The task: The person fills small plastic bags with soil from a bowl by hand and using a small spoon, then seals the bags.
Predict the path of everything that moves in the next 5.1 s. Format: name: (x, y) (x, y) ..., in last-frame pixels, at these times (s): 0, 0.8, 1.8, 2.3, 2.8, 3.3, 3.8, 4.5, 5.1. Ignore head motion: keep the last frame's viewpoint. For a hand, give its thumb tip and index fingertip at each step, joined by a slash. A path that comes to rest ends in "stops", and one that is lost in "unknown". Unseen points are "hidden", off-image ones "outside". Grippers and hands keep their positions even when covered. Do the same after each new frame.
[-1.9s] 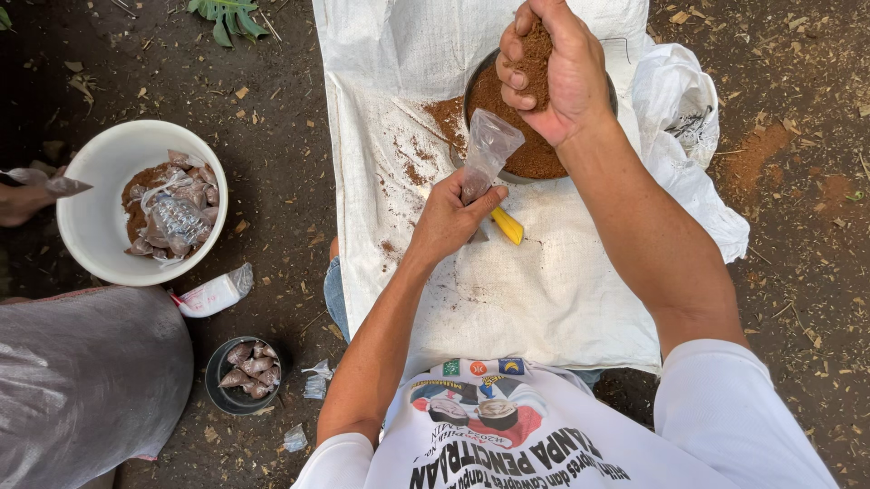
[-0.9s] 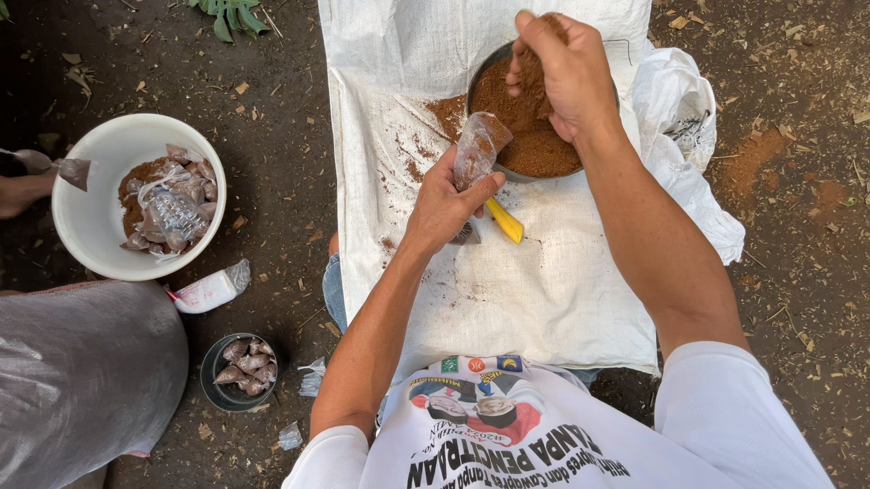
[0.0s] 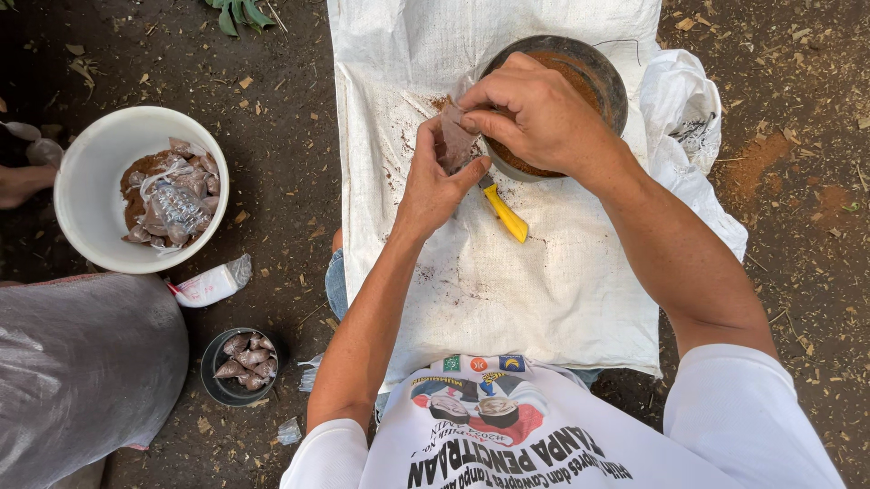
left hand: (491, 159)/(457, 113) (479, 161)/(475, 153) (487, 164)/(485, 149) (484, 163)/(481, 138) (486, 161)/(482, 131) (490, 160)/(489, 143) (488, 157)/(487, 139) (491, 157)/(486, 125) (493, 158)/(490, 142)
right hand: (466, 121)/(465, 103) (511, 149)/(506, 108) (491, 135)/(472, 97) (520, 111)/(518, 91) (526, 133)/(518, 117) (476, 141)/(457, 118) (526, 161)/(519, 134) (477, 128)/(463, 108) (491, 156)/(478, 139)

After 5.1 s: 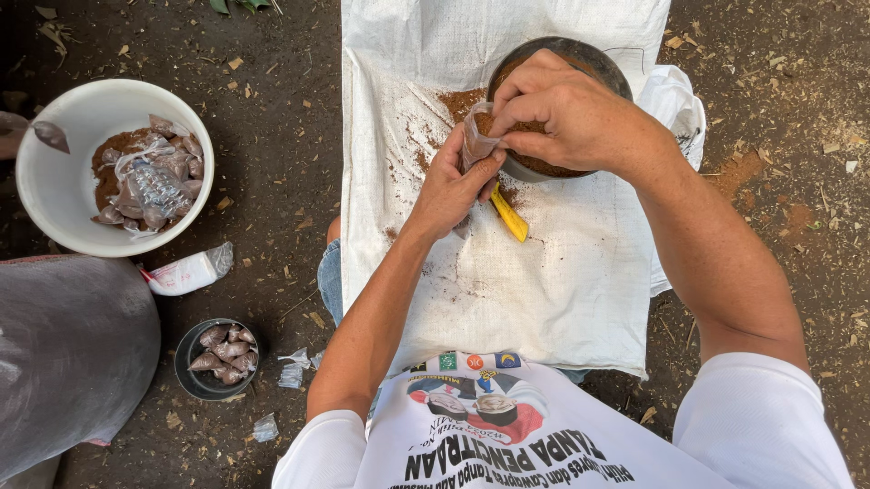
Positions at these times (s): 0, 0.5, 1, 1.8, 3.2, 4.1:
small clear plastic bag of soil: (477, 144) (480, 145) (476, 141) (480, 166) (484, 173) (495, 147)
left hand: (503, 153)/(500, 137) (508, 177)/(491, 126) (473, 174)/(479, 113) (473, 153)/(499, 142) (491, 175)/(501, 157) (480, 190)/(491, 141)
right hand: (505, 149)/(494, 131) (496, 139)/(485, 122) (487, 140)/(487, 127) (511, 175)/(492, 130) (516, 201)/(510, 170) (516, 141)/(516, 122)

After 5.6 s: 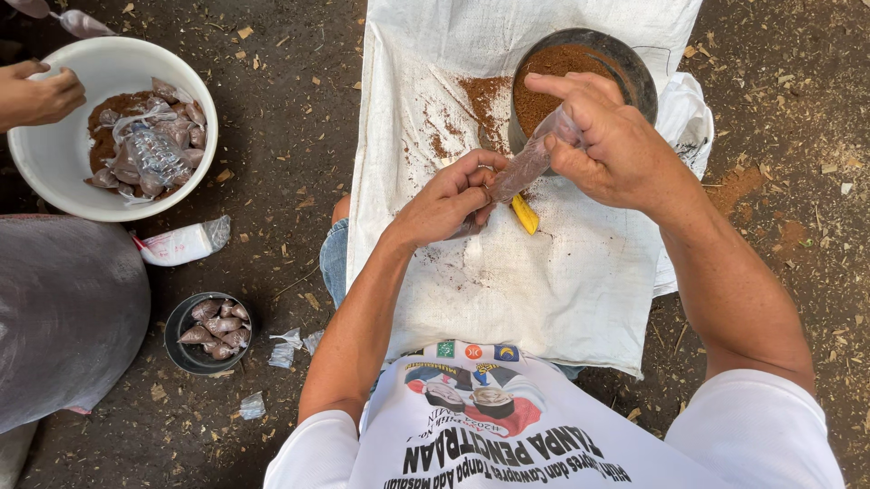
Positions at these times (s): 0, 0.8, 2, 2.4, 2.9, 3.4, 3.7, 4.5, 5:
small clear plastic bag of soil: (522, 168) (514, 166) (513, 171) (507, 162) (506, 153) (507, 161) (502, 161) (479, 156) (474, 169)
left hand: (489, 197)/(514, 166) (514, 173)/(530, 164) (502, 193)/(521, 175) (502, 197)/(521, 151) (500, 178)/(510, 164) (502, 181)/(505, 146) (500, 188)/(509, 150) (463, 190)/(468, 154) (469, 169)/(484, 152)
right hand: (549, 149)/(566, 140) (530, 162)/(531, 150) (534, 162)/(534, 144) (516, 176)/(510, 158) (514, 186)/(523, 161) (524, 162)/(542, 160) (527, 164)/(539, 157) (511, 160)/(503, 157) (489, 150)/(492, 128)

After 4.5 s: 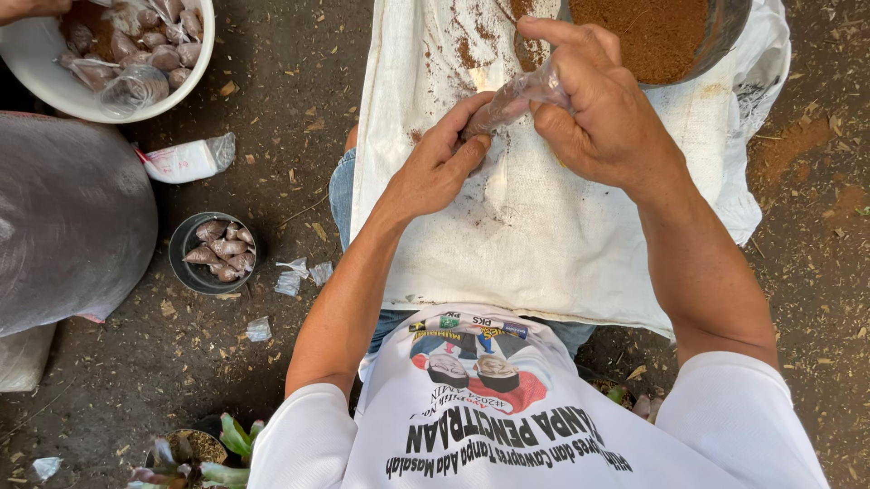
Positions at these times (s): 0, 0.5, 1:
small clear plastic bag of soil: (508, 103) (501, 119) (516, 79)
left hand: (487, 144)/(496, 102) (496, 119)/(514, 101) (518, 54)/(548, 34)
right hand: (545, 108)/(536, 104) (520, 95)/(526, 69) (530, 28)/(536, 6)

